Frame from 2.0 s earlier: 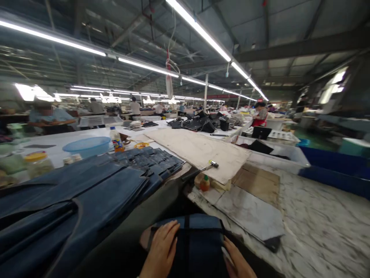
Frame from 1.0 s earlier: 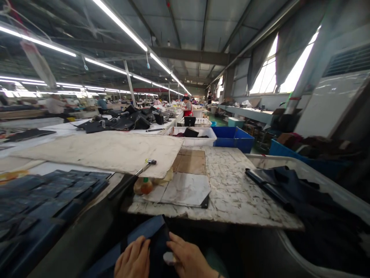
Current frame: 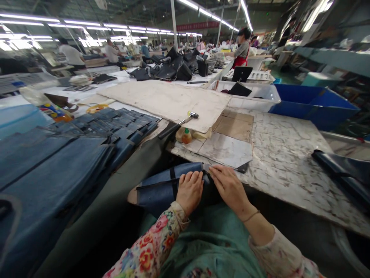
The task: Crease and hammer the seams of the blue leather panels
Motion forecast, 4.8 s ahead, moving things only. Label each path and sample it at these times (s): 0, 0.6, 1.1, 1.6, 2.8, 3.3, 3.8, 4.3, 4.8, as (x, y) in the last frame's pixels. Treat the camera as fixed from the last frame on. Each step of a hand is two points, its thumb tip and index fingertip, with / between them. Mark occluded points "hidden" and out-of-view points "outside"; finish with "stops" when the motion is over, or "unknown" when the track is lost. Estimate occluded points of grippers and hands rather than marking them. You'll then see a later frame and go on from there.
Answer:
blue leather panel with black seams: (172, 189) (166, 188) (169, 187) (172, 191) (172, 187) (171, 187) (169, 198) (166, 188) (169, 189)
small gray creasing tool: (208, 168) (193, 177) (176, 183) (176, 185) (173, 184) (173, 180) (172, 185) (154, 189) (133, 195)
left hand: (202, 182)/(203, 174) (187, 187)/(190, 178) (170, 197)/(172, 184) (170, 204)/(171, 189) (169, 196)/(174, 186) (169, 194)/(173, 187) (157, 198)/(161, 187) (150, 201)/(153, 190) (134, 206)/(133, 196)
right hand: (213, 178)/(207, 170) (198, 184)/(191, 178) (181, 191)/(174, 184) (181, 191)/(177, 187) (179, 188)/(172, 185) (179, 184)/(172, 181) (178, 189)/(171, 186) (160, 193)/(154, 193) (138, 199)/(133, 200)

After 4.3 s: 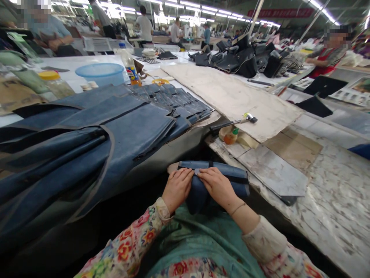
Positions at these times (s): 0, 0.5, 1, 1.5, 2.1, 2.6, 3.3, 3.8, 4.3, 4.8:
blue leather panel with black seams: (209, 178) (212, 180) (211, 186) (225, 188) (220, 185) (219, 185) (217, 187) (215, 187) (215, 186) (213, 182)
small hammer with black grip: (234, 123) (234, 123) (234, 123) (234, 123) (241, 122) (207, 181) (204, 189) (201, 187) (209, 184) (236, 193)
small gray creasing tool: (198, 172) (179, 168) (209, 176) (239, 184) (228, 182) (229, 187) stops
left hand: (191, 181)/(195, 172) (177, 177)/(177, 168) (179, 177)/(183, 169) (215, 148)/(216, 139) (235, 132)/(228, 135) (189, 199)/(186, 200) (185, 208)/(183, 210) (179, 208)/(178, 206) (187, 207)/(185, 204) (211, 203)/(207, 208)
right hand: (203, 179)/(197, 176) (182, 174)/(177, 172) (214, 184)/(205, 180) (244, 196)/(238, 186) (234, 193)/(227, 184) (235, 198)/(227, 188) (234, 200)/(227, 191) stops

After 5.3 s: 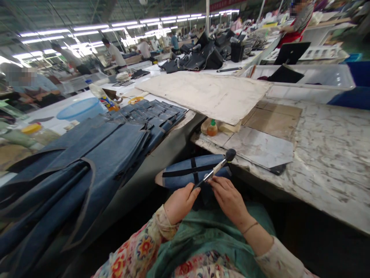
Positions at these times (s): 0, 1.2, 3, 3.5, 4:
small hammer with black grip: (213, 172) (146, 195) (213, 118) stops
small gray creasing tool: (208, 179) (206, 178) (243, 125) hidden outside
blue leather panel with black seams: (107, 158) (107, 158) (107, 158) (98, 155) (89, 152)
left hand: (197, 189)/(196, 195) (138, 219)/(139, 216) unknown
right hand: (215, 189)/(207, 182) (214, 188)/(206, 179) (199, 147)/(182, 111) unknown

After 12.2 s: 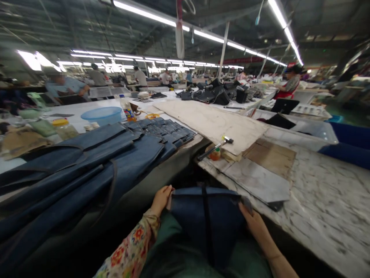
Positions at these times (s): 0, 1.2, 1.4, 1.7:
small gray creasing tool: (247, 205) (250, 225) (248, 227) (251, 229)
blue leather panel with black seams: (207, 220) (207, 214) (209, 216) (202, 209)
left hand: (173, 185)/(175, 191) (177, 183)/(179, 183) (206, 196)/(209, 191) (227, 208)/(233, 199)
right hand: (241, 207)/(237, 211) (247, 226)/(243, 215) (246, 229)/(243, 214) (249, 231)/(246, 213)

